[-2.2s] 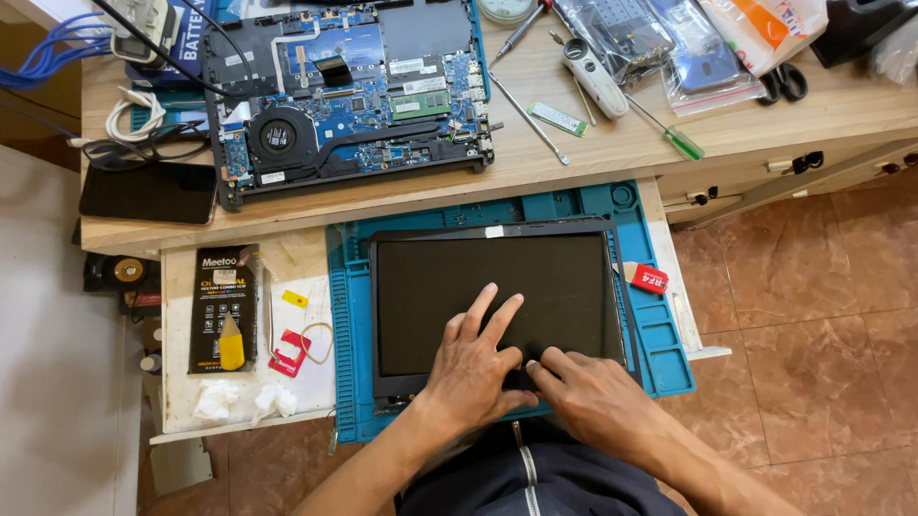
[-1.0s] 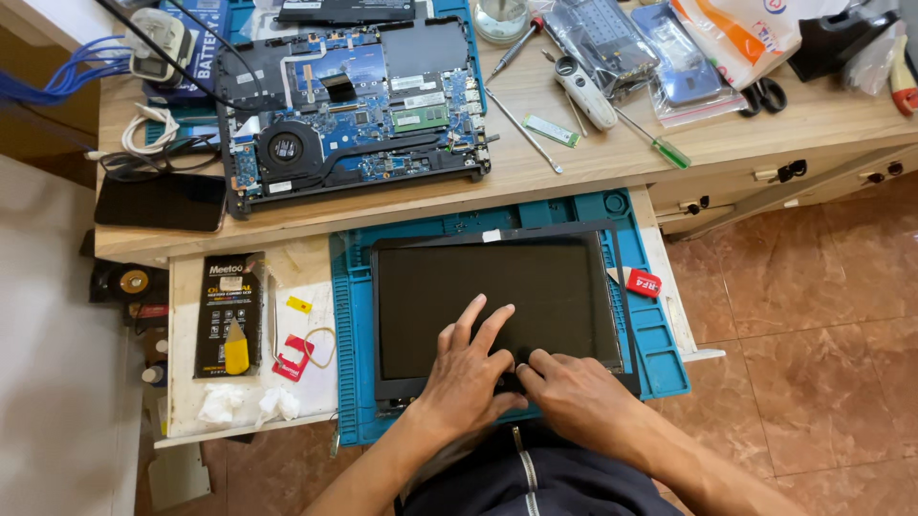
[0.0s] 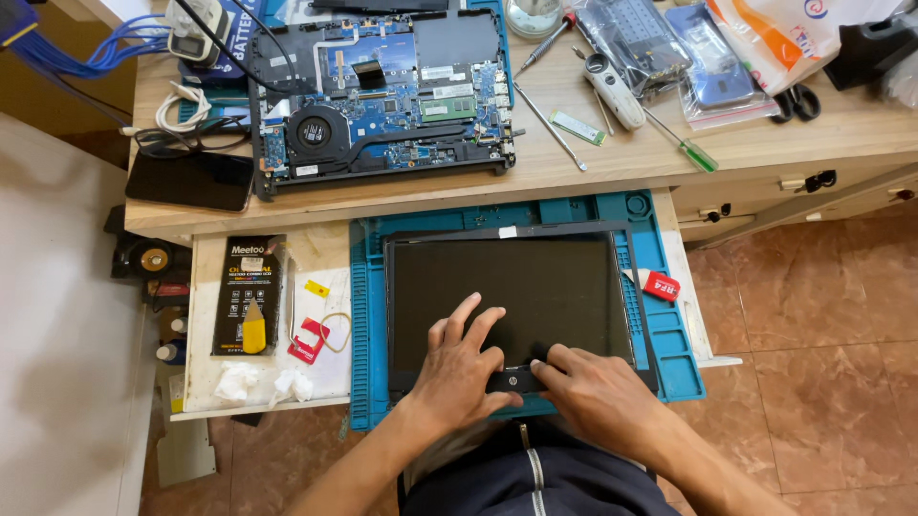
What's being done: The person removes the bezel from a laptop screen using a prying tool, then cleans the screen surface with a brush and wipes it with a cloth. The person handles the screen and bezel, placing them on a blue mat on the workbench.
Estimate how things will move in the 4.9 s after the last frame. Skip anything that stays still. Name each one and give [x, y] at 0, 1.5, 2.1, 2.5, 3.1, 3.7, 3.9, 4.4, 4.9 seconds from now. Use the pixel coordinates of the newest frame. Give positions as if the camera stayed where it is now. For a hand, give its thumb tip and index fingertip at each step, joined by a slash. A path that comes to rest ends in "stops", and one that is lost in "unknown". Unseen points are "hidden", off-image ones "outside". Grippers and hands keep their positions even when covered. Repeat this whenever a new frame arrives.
black laptop screen bezel: [514, 380] [545, 315] [539, 274] [536, 288] [529, 294] [497, 292] [495, 270] [439, 165] [390, 135]
left hand: [521, 408]/[494, 381] [419, 343]/[424, 327] [397, 342]/[401, 328] [396, 350]/[403, 340] [393, 353]/[403, 344] [361, 325]/[359, 303] [352, 282]/[356, 262] [319, 176]/[323, 173] [271, 176]/[242, 159]
right hand: [545, 396]/[540, 374] [603, 329]/[598, 294] [671, 256]/[672, 232] [678, 267]/[691, 258] [668, 274]/[681, 263] [648, 281]/[648, 257] [650, 268]/[646, 243] [586, 150]/[583, 135] [567, 196]/[569, 157]

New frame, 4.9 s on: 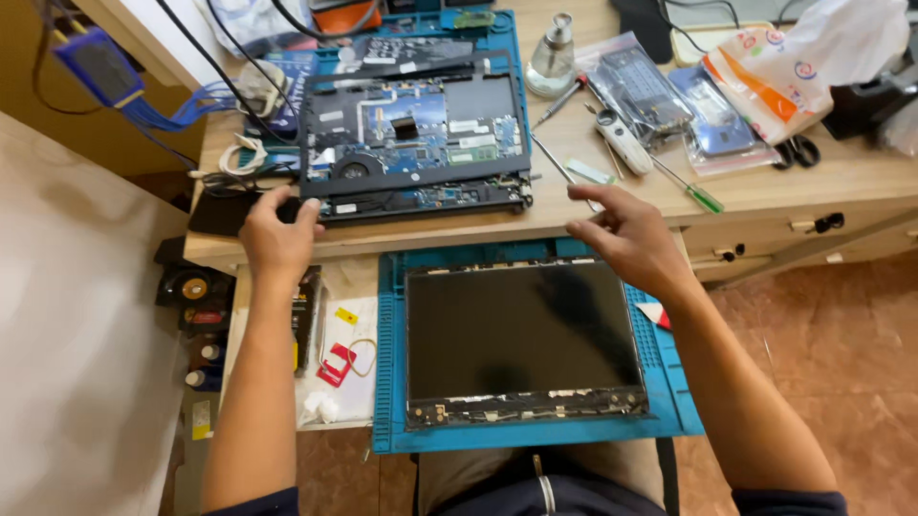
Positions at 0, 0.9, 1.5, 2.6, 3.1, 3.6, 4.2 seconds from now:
laptop screen panel: [522, 340] [536, 332] [545, 313] [542, 309] [537, 313] [537, 310] [543, 322]
left hand: [310, 210]/[285, 196] [431, 364]/[412, 345] [459, 378]/[452, 355] [535, 410]/[527, 374] [575, 418]/[569, 381] [550, 414]/[542, 369] [435, 358]/[427, 341]
right hand: [576, 229]/[577, 194] [644, 367]/[646, 341] [681, 345]/[682, 322] [635, 397]/[633, 388] [691, 383]/[664, 365] [688, 377]/[663, 357] [663, 359]/[665, 331]

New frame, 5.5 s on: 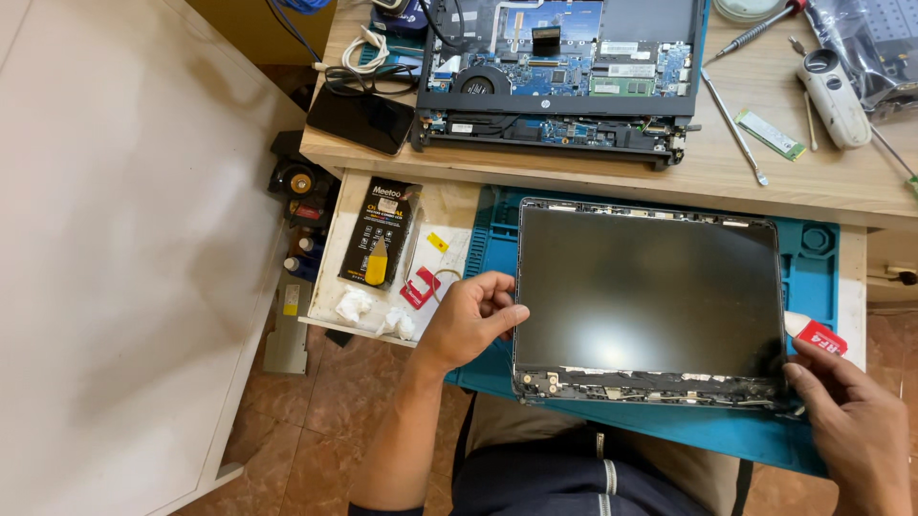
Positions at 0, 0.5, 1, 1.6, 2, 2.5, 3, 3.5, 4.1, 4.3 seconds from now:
left hand: [527, 318]/[524, 302] [520, 312]/[521, 296] [502, 298]/[506, 283] [508, 295]/[508, 281] [507, 292]/[508, 280] [509, 293]/[510, 281] [510, 292]/[511, 280] [511, 288]/[511, 276] stops
right hand: [794, 378]/[802, 350] [794, 377]/[801, 351] [817, 380]/[801, 352] [819, 386]/[800, 356] [803, 419]/[751, 407] [811, 420]/[752, 388] [816, 407]/[817, 399] [887, 406]/[858, 404] [824, 320]/[816, 307] [908, 310]/[894, 303]

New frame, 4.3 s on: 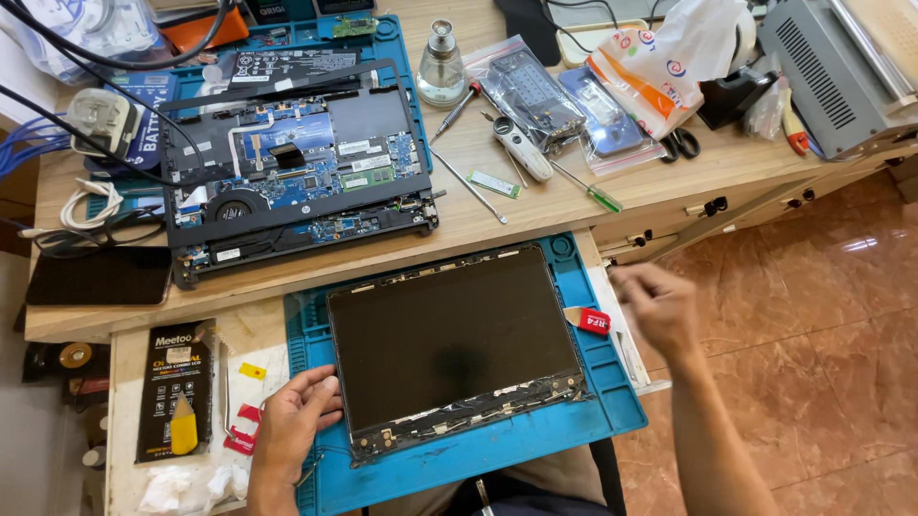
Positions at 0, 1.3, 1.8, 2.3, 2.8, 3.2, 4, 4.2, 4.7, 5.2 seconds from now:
brush with red-tipped wooden handle: [792, 122] hidden [301, 477] [312, 500] [354, 478] [503, 389] [533, 385] [557, 381] [529, 403] [356, 460]

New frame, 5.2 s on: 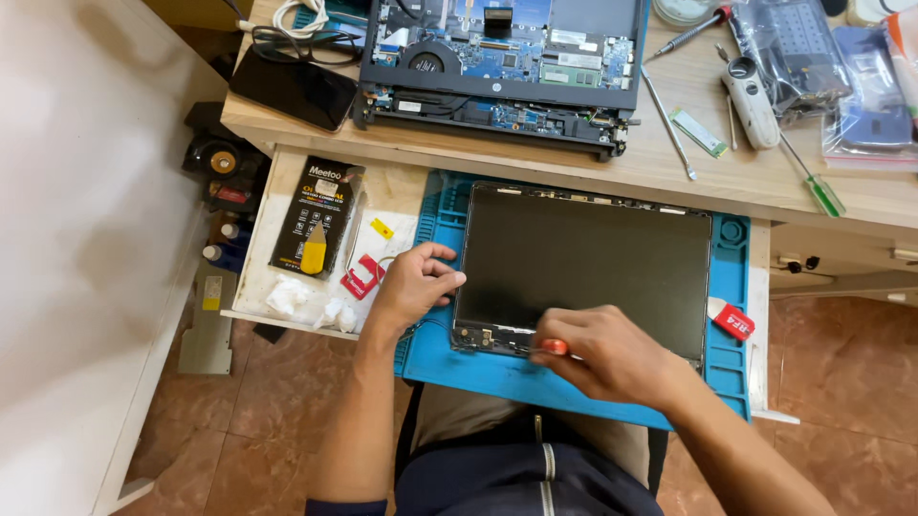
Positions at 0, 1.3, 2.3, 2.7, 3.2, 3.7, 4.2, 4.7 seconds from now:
brush with red-tipped wooden handle: [546, 345] [488, 254] [645, 292] [744, 289] [740, 321] [756, 352] [756, 367] [763, 284]
left hand: [465, 288]/[456, 266] [428, 241]/[452, 266] [434, 243]/[454, 264] [433, 243]/[452, 264] [440, 245]/[458, 264] stops
right hand: [537, 361]/[557, 368] [488, 248]/[490, 247] [647, 302]/[653, 308] [716, 299]/[718, 303] [719, 337]/[729, 341] [748, 355]/[757, 361] [755, 378]/[763, 381] [756, 296]/[758, 299]

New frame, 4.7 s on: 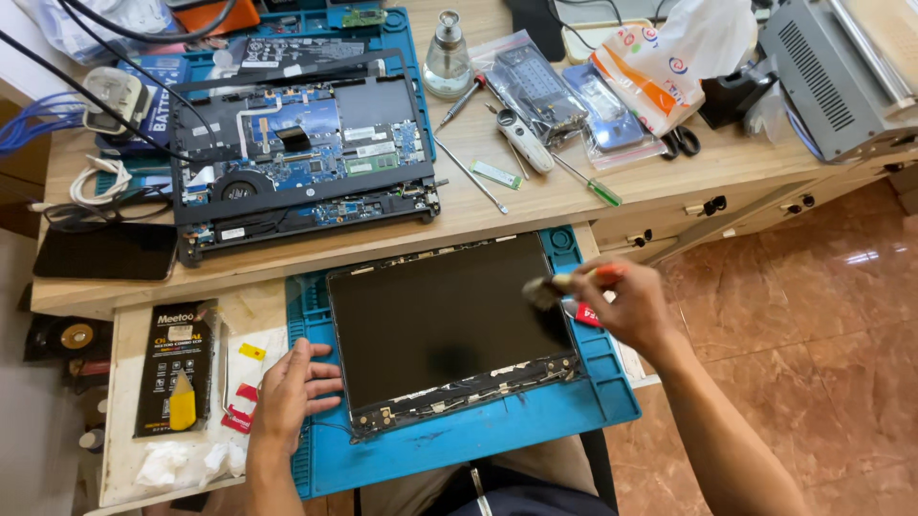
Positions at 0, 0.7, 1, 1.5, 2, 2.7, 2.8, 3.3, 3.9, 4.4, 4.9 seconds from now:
brush with red-tipped wooden handle: [574, 282] [457, 311] [570, 266] [323, 334] [340, 348] [378, 340] [362, 424] [533, 211] [507, 160] [510, 169] [510, 169]
left hand: [303, 345]/[332, 354] [301, 348]/[330, 355] [300, 350]/[328, 358] [291, 352]/[325, 357] [275, 353]/[324, 354] [273, 352]/[324, 357] [273, 352]/[325, 357] [278, 348]/[325, 354] [284, 344]/[325, 353] [290, 347]/[327, 354] [326, 399]/[328, 379]
right hand: [572, 294]/[576, 295] [470, 321]/[473, 309] [570, 275]/[575, 264] [334, 353]/[331, 342] [337, 380]/[332, 367] [379, 379]/[372, 371] [378, 430]/[362, 421] [522, 240]/[530, 220] [516, 209]/[511, 183] [584, 323]/[580, 307] [564, 343]/[571, 320]

